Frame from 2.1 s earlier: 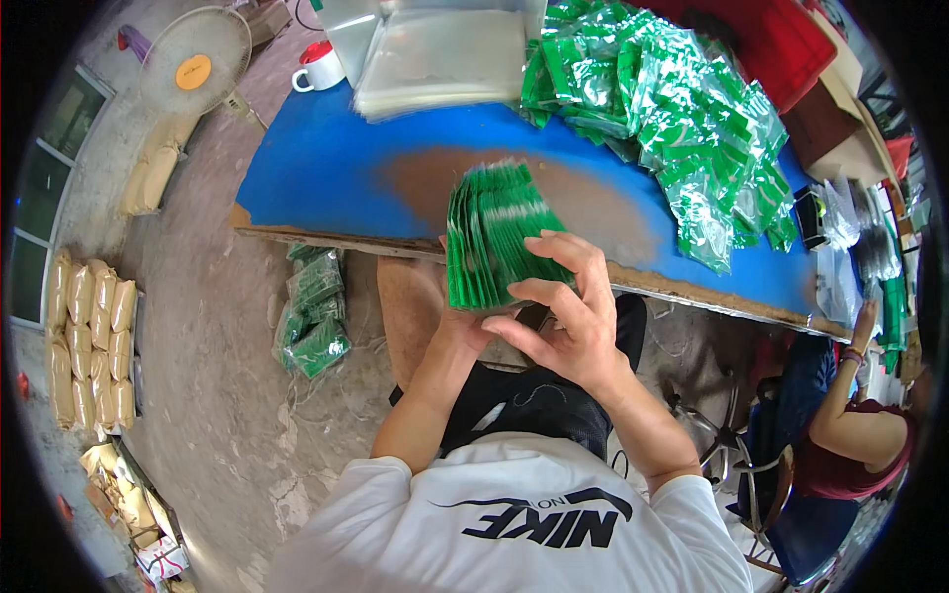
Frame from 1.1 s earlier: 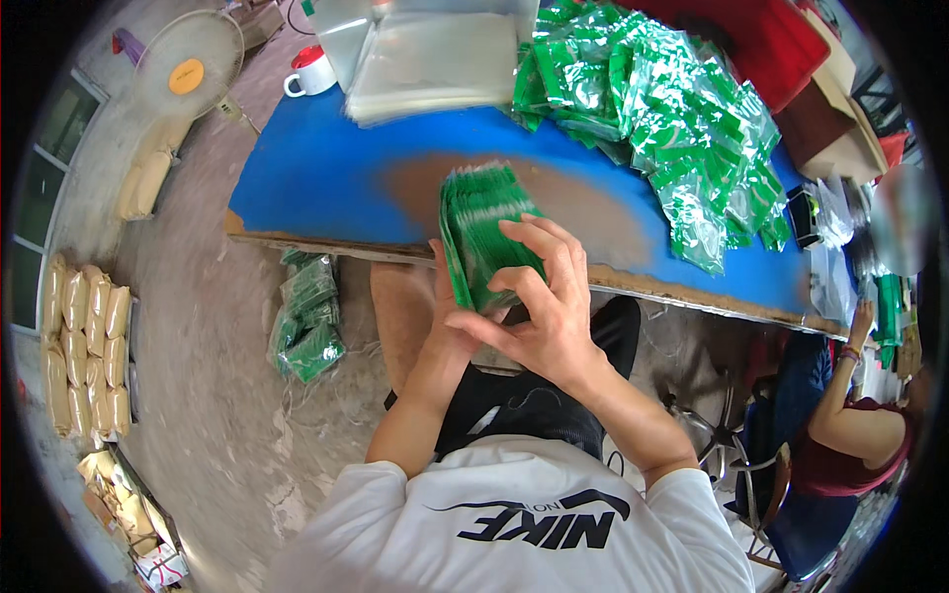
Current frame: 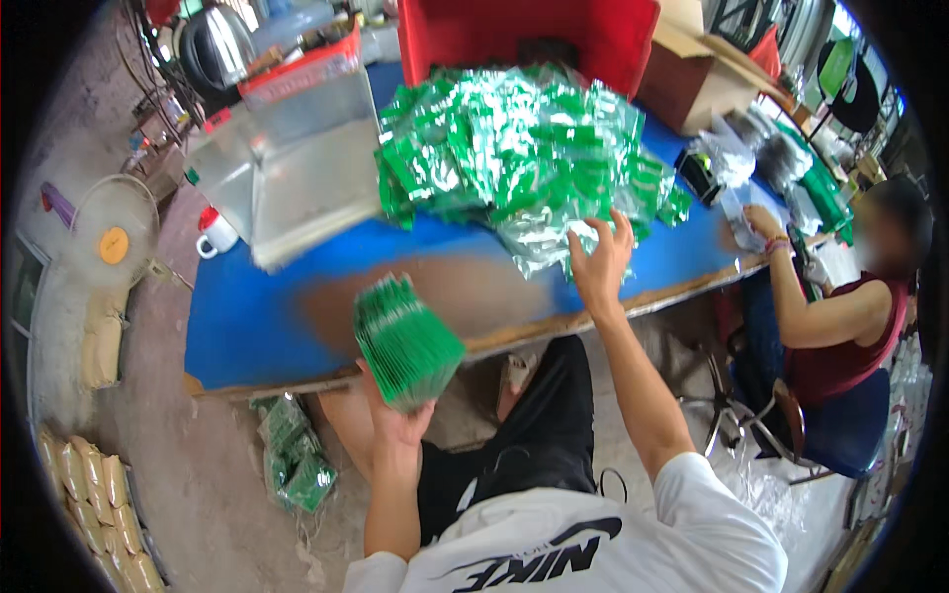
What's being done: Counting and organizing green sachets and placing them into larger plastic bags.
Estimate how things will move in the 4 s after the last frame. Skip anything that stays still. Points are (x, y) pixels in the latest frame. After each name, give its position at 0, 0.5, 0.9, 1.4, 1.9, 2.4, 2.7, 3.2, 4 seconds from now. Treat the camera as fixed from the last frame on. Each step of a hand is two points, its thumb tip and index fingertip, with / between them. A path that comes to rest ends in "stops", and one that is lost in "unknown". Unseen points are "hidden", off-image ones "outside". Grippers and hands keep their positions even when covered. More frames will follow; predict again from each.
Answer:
thick stack of green sachets: (406, 344) (421, 282) (448, 266) (456, 277) (466, 277) (467, 288) (469, 288) (502, 295) (508, 315)
left hand: (351, 360)/(391, 328) (428, 311)/(398, 278) (456, 308)/(430, 273) (456, 317)/(408, 253) (460, 319)/(421, 265) (430, 279)/(386, 271) (419, 287)/(392, 267) (333, 202)/(316, 206) (300, 170)/(292, 173)
right hand: (572, 230)/(588, 218) (436, 328)/(446, 255) (446, 297)/(443, 271) (463, 303)/(469, 254) (468, 322)/(472, 218) (470, 288)/(486, 245) (464, 306)/(479, 263) (530, 267)/(505, 265) (533, 282)/(509, 284)

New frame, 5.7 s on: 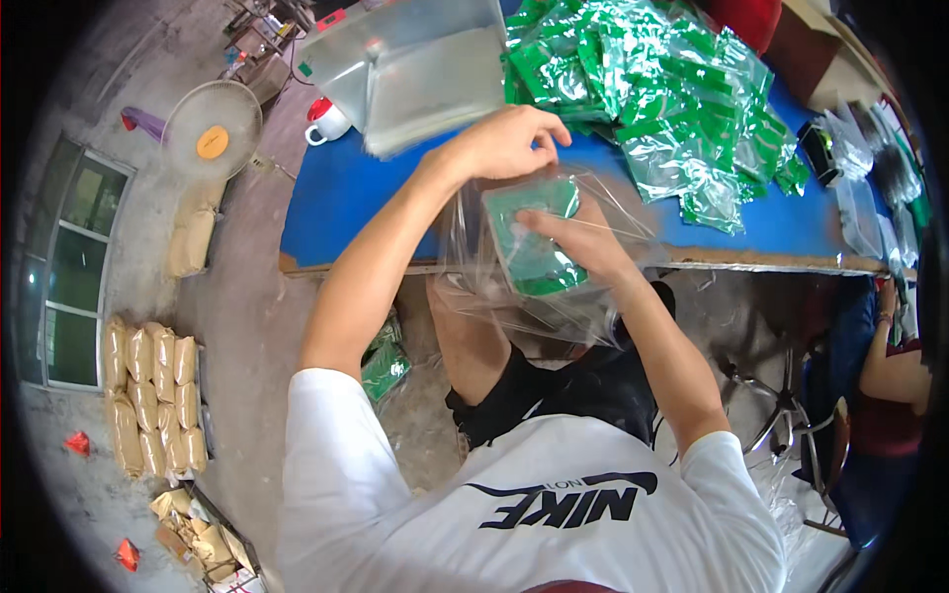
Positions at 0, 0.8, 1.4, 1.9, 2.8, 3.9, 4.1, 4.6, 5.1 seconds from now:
thick stack of green sachets: (534, 236) (527, 253) (500, 257) (475, 220) (474, 213) (469, 191) (466, 189) (472, 190) (453, 180)
large clear plastic bag: (541, 255) (557, 238) (539, 260) (509, 231) (505, 232) (491, 230) (487, 226) (483, 224) (459, 213)
left hand: (554, 151)/(565, 139) (411, 232)/(418, 221) (419, 241)/(455, 231) (449, 233)/(448, 218) (454, 233)/(454, 217) (389, 242)/(385, 241) (435, 311)/(434, 312) (505, 175)/(469, 156) (482, 173)/(455, 146)
right hand: (525, 216)/(531, 198) (518, 221)/(512, 231) (505, 180)/(484, 228) (547, 177)/(483, 194) (526, 182)/(477, 192) (525, 203)/(509, 202) (525, 198)/(512, 199) (523, 209)/(520, 201) (618, 332)/(620, 328)

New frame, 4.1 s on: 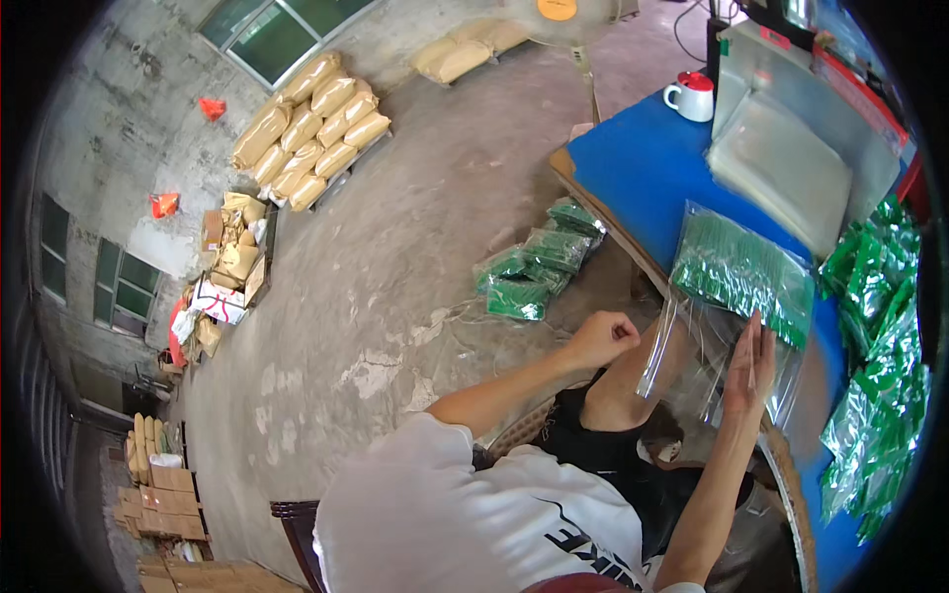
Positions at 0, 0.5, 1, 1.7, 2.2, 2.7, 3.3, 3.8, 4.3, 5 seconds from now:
thick stack of green sachets: (744, 276) (749, 284) (752, 266) (772, 272) (772, 272) (772, 272) (772, 272) (759, 269) (754, 273) (729, 219)
large clear plastic bag: (730, 319) (731, 316) (734, 295) (755, 303) (755, 303) (755, 303) (755, 303) (744, 300) (739, 308) (713, 245)
left hand: (638, 332)/(635, 331) (782, 308)/(772, 259) (775, 289)/(779, 247) (558, 213)/(613, 144) unknown
right hand: (771, 335)/(760, 321) (765, 344)/(763, 331) (698, 485)/(701, 483) (709, 523)/(709, 526) (708, 521)/(714, 521) (693, 524)/(698, 525) (716, 501)/(723, 496) (725, 488)/(731, 480) (732, 474)/(738, 466) (821, 374)/(868, 368)

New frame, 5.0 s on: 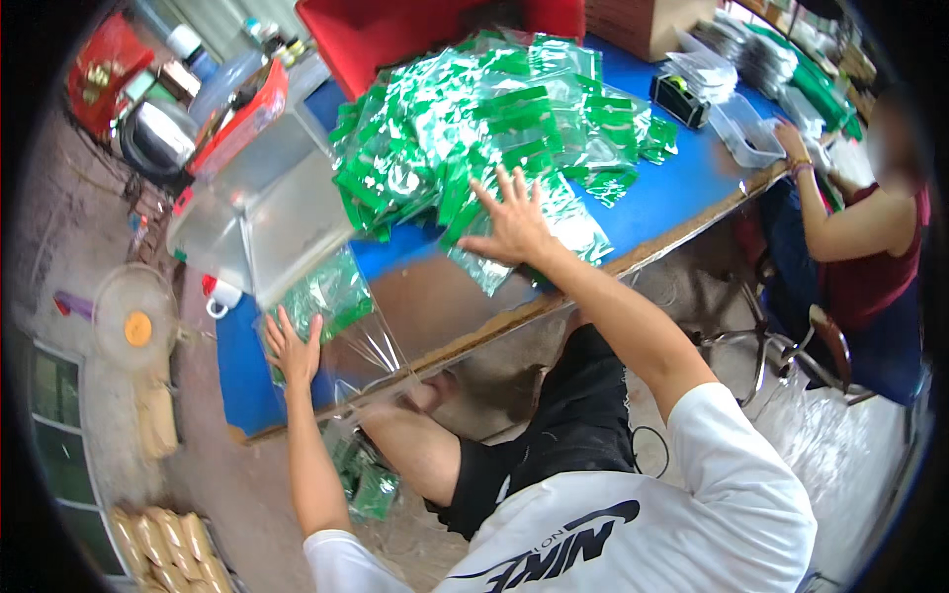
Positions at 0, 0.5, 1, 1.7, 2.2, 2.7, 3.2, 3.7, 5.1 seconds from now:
left hand: (320, 318)/(279, 305) (452, 366)/(467, 385) (472, 379)/(461, 363) (465, 374)/(454, 357) (478, 394)/(474, 367) (462, 391)/(439, 368) (459, 387)/(441, 366) (468, 385)/(456, 365) (476, 382)/(472, 361)
right hand: (462, 245)/(474, 178) (467, 236)/(468, 205) (547, 323)/(547, 256) (513, 329)/(517, 263) (546, 291)/(541, 270) (508, 325)/(502, 286) (489, 320)/(490, 304) (478, 288)/(473, 235) (508, 353)/(487, 339)

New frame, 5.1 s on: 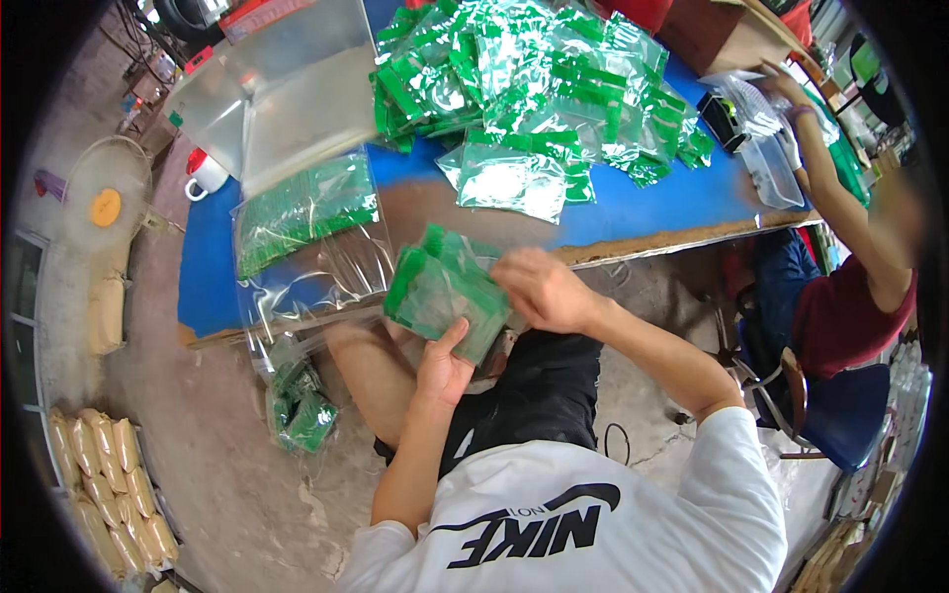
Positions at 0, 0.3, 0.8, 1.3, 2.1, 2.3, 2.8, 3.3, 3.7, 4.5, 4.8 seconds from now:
fanned bunch of green sachets: (446, 295) (428, 311) (418, 299) (449, 289) (455, 296) (453, 321) (442, 291) (406, 325) (436, 297) (435, 331) (477, 340)
left hand: (464, 323)/(461, 301) (440, 337)/(432, 311) (435, 334)/(418, 302) (458, 330)/(448, 303) (446, 329)/(437, 297) (439, 359)/(437, 320) (447, 330)/(439, 301) (406, 370)/(407, 331) (424, 329)/(432, 302) (441, 372)/(423, 318) (460, 378)/(454, 326)
right hand: (507, 300)/(490, 280) (484, 279)/(480, 246) (479, 294)/(471, 279) (515, 244)/(522, 203) (538, 154)/(557, 112) (512, 171)/(536, 128) (506, 296)/(497, 267) (484, 298)/(467, 262) (468, 336)/(463, 307) (538, 277)/(523, 243) (497, 284)/(502, 283)

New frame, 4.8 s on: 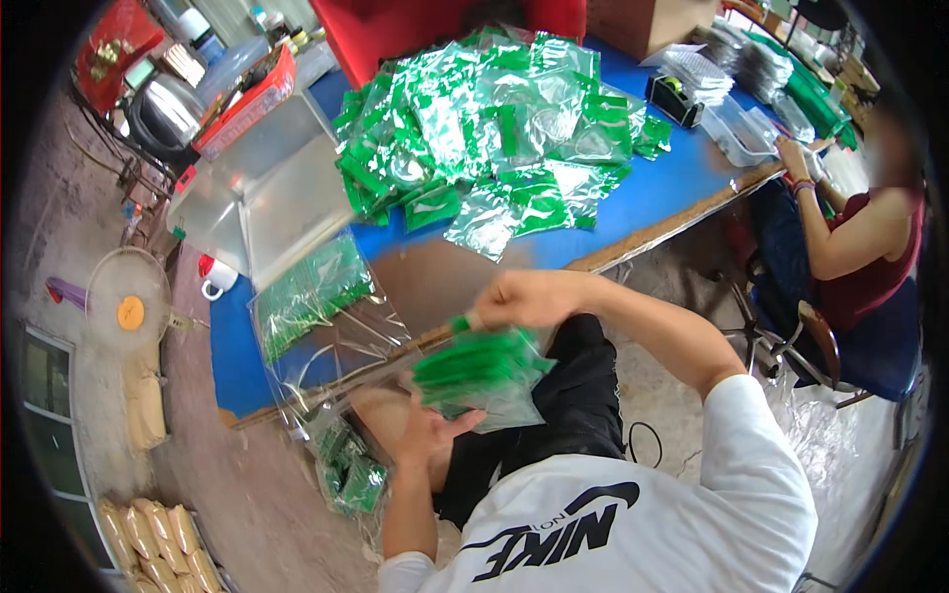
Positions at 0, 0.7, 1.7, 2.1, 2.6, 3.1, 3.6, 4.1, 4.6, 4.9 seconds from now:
fanned bunch of green sachets: (479, 378) (441, 367) (440, 360) (438, 341) (436, 357) (434, 363) (442, 356) (444, 372) (454, 369) (454, 368)
left hand: (474, 416)/(459, 369) (436, 400)/(438, 362) (449, 400)/(431, 369) (449, 375)/(444, 352) (448, 380)/(436, 360) (447, 388)/(434, 363) (428, 403)/(447, 372) (436, 422)/(442, 381) (439, 416)/(443, 382) (446, 411)/(438, 376)
right hand: (481, 325)/(489, 322) (525, 313)/(504, 284) (452, 234)/(449, 228) (483, 327)/(482, 283) (459, 238)/(452, 231) (432, 288)/(410, 239) (478, 335)/(488, 343) (460, 196)/(435, 130) (408, 241)/(414, 178) (498, 201)/(500, 146)

